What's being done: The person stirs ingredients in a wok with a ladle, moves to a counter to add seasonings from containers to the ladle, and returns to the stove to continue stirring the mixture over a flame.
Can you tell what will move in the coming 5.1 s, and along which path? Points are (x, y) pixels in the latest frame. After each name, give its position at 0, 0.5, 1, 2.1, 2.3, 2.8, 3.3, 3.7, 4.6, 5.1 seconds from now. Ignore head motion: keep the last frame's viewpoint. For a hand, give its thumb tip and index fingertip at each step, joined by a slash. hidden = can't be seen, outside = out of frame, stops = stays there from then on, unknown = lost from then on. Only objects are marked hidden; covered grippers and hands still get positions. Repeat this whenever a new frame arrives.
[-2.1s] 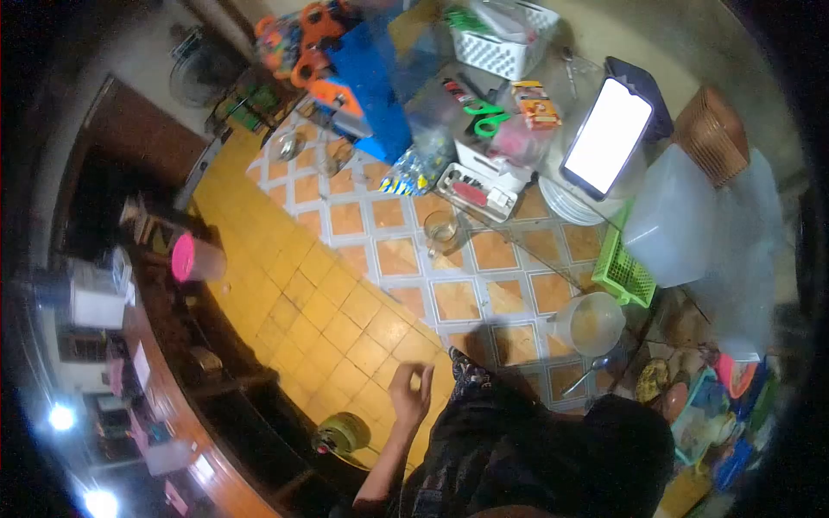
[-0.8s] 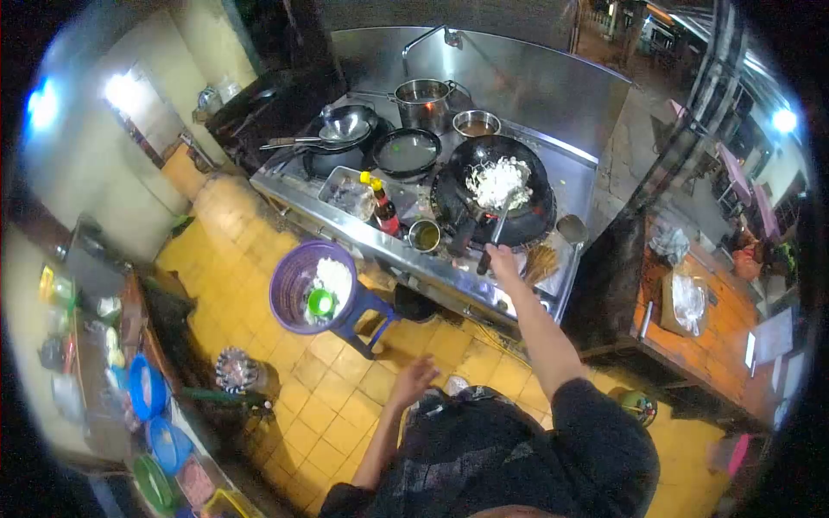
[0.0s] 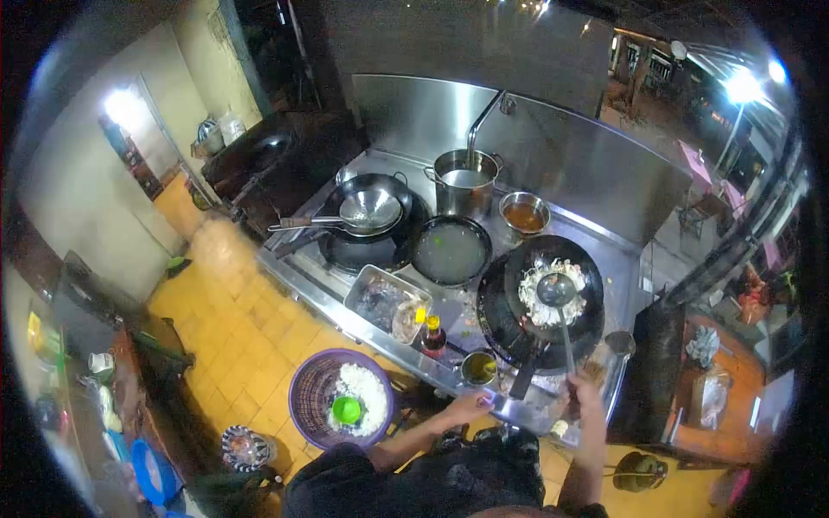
long-handled steel ladle: (566, 333) (591, 295) (597, 288) (598, 281) (594, 270) (599, 273) (600, 275) (591, 274) (587, 275) (595, 275)
left hand: (491, 407)/(490, 399) (496, 413)/(497, 406) (491, 414)/(490, 404) (485, 413)/(481, 414) (488, 410)/(479, 417) (483, 402)/(472, 412) (483, 407)/(471, 417) (486, 409)/(475, 418) stops
right hand: (575, 375)/(571, 375) (624, 261)/(619, 269) (615, 229)/(605, 240) (635, 231)/(626, 245) (629, 235)/(621, 249) (602, 235)/(600, 237) (624, 228)/(617, 237) (626, 235)/(620, 247) (623, 238)/(613, 251) (612, 240)/(605, 250)

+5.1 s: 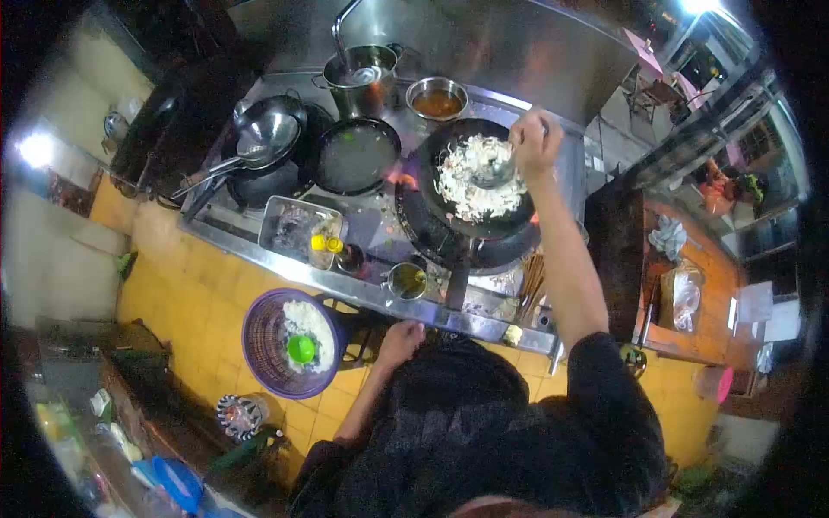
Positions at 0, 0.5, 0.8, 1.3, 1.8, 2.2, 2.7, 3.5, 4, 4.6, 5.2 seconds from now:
long-handled steel ladle: (506, 163) (519, 166) (498, 156) (489, 168) (516, 163) (512, 174) (496, 223) (517, 260) (531, 247) (515, 214) (512, 251)
black wok with stir-fry: (478, 179) (478, 179) (478, 179) (478, 179) (478, 179) (478, 179) (483, 180) (494, 216) (502, 224) (490, 186) (497, 234)
left hand: (422, 329)/(416, 338) (426, 332)/(425, 336) (415, 331)/(415, 336) (423, 315)/(420, 319) (448, 311)/(441, 315) (442, 319)/(433, 320) (482, 278)/(481, 283) (484, 306)/(483, 312) (487, 333)/(484, 340) (476, 275)/(475, 281) (497, 334)/(493, 344)
right hand: (529, 116)/(523, 129) (546, 121)/(550, 115) (571, 110)/(551, 123) (543, 105)/(533, 122) (544, 124)/(537, 129) (565, 122)/(544, 140) (512, 292)/(512, 276) (559, 331)/(557, 304) (572, 324)/(574, 294) (523, 270)/(529, 271) (567, 325)/(564, 295)

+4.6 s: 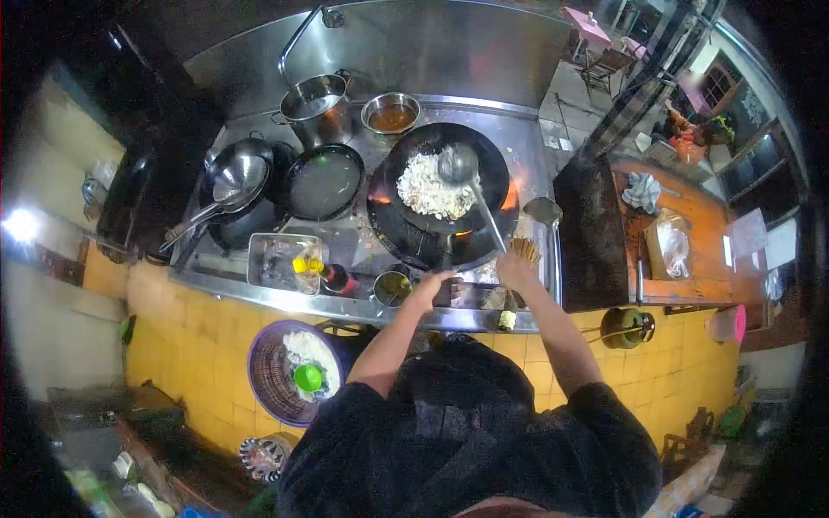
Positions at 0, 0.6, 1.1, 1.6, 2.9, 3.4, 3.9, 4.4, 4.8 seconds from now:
long-handled steel ladle: (481, 203) (480, 236) (501, 213) (476, 206) (469, 226) (483, 246) (494, 240) (494, 230) (472, 215)
black wok with stir-fry: (447, 180) (448, 215) (445, 200) (440, 181) (439, 209) (446, 210) (451, 207) (446, 180) (444, 178)
left hand: (456, 269)/(457, 275) (482, 317)/(481, 328) (461, 293)/(460, 300) (455, 275)/(451, 276) (480, 268)/(482, 276) (484, 293)/(484, 302) (465, 278)/(466, 290) (453, 272)/(449, 274) (452, 271)/(452, 276)
right hand: (500, 254)/(508, 255) (552, 294)/(542, 266) (552, 283)/(553, 258) (497, 257)/(504, 254) (528, 271)/(530, 258) (548, 293)/(536, 270) (545, 296)/(535, 268) (538, 271)/(532, 252) (496, 263)/(499, 246)

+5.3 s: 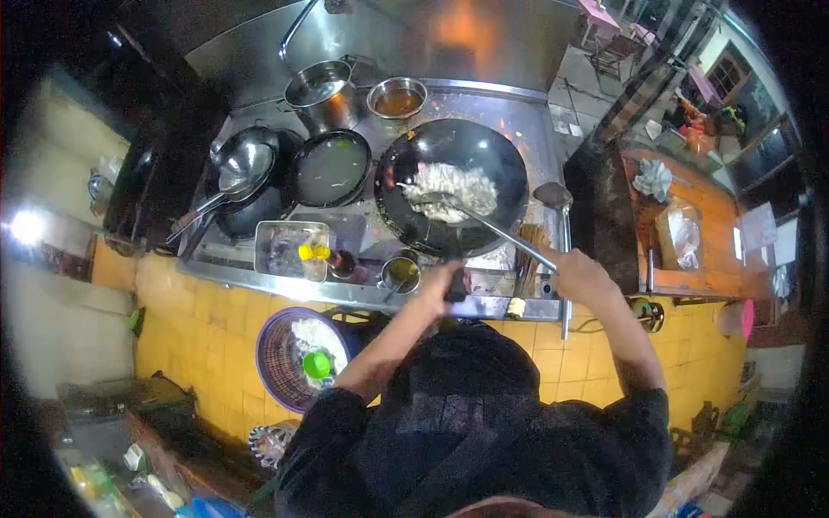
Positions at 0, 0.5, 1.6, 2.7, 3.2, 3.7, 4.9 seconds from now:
long-handled steel ladle: (486, 223) (507, 210) (473, 201) (493, 212) (483, 187) (496, 227) (477, 208)
black wok with stir-fry: (452, 188) (457, 197) (452, 164) (448, 163) (450, 164) (452, 187) (452, 165)
left hand: (469, 264)/(470, 273) (485, 303)/(483, 312) (437, 268)/(433, 255) (450, 284)/(448, 279) (464, 256)/(467, 264) (473, 266)/(473, 276) (469, 253)/(468, 261)
right hand: (559, 274)/(544, 247) (563, 273)/(555, 243) (493, 239)/(504, 239) (523, 274)/(536, 267) (497, 243)/(509, 246) (566, 266)/(555, 244) (510, 243)/(516, 244)

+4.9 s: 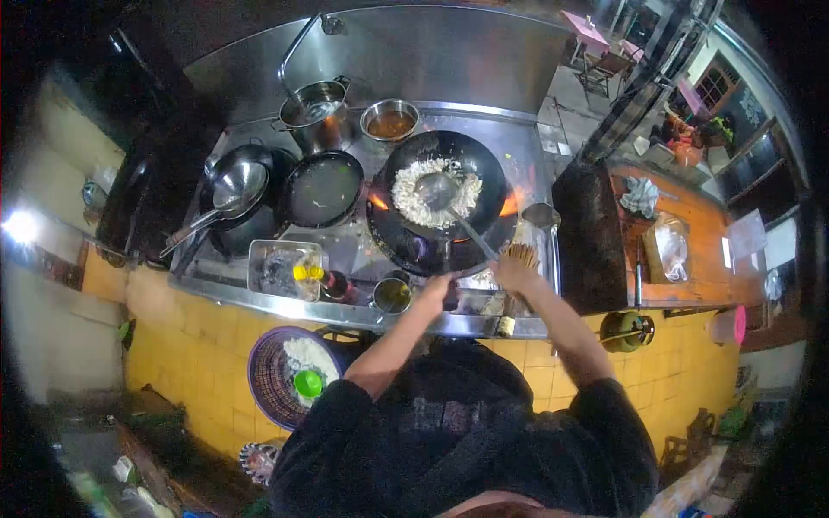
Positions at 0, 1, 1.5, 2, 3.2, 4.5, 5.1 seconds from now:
long-handled steel ladle: (468, 229) (501, 215) (496, 208) (466, 253) outside outside outside
black wok with stir-fry: (443, 188) (447, 206) (444, 184) (444, 186) hidden hidden hidden
left hand: (459, 274)/(459, 281) (456, 301)/(454, 309) (447, 280)/(443, 281) (441, 311)/(442, 317) outside outside outside
right hand: (499, 263)/(506, 264) (545, 282)/(544, 252) (501, 278)/(507, 253) (480, 284)/(476, 292) outside outside outside

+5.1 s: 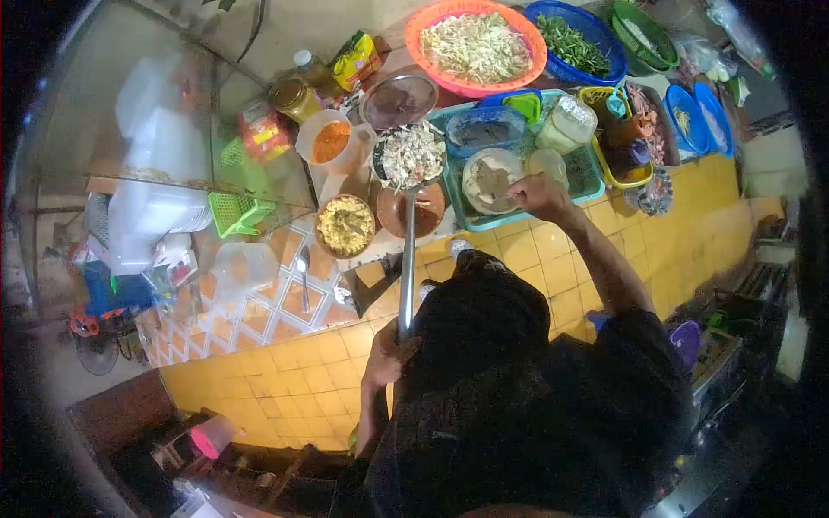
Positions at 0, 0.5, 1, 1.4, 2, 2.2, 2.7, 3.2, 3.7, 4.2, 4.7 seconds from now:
long-handled steel ladle: (409, 240) (422, 245) (418, 246) (418, 246) (403, 249) (376, 259) (357, 295) (359, 293) (359, 295) (353, 295) (353, 287)
small metal seasoning spoon: (503, 193) (503, 170) (498, 185) (498, 193) (490, 176) (488, 177) (484, 180) stops
shiny metal tablespoon: hidden hidden hidden hidden hidden hidden (333, 139) (324, 141) (326, 146) (321, 146) (320, 161)
left hand: (415, 343)/(414, 327) (423, 342)/(421, 326) (423, 338)/(421, 324) (423, 337)/(420, 324) (416, 346)/(414, 330) (414, 356)/(409, 341) (422, 374)/(409, 357) (420, 369)/(411, 356) (415, 367)/(408, 353) (410, 365)/(405, 359) (403, 359)/(398, 349)
right hand: (519, 193)/(519, 193) (520, 167)/(523, 163) (513, 192)/(512, 189) (517, 191)/(512, 187) (510, 166)/(505, 152) (426, 148)/(415, 136) (333, 141)/(336, 139) (327, 124)/(332, 124) (333, 129)/(336, 128) (329, 127)/(334, 125) (344, 131)/(349, 131)

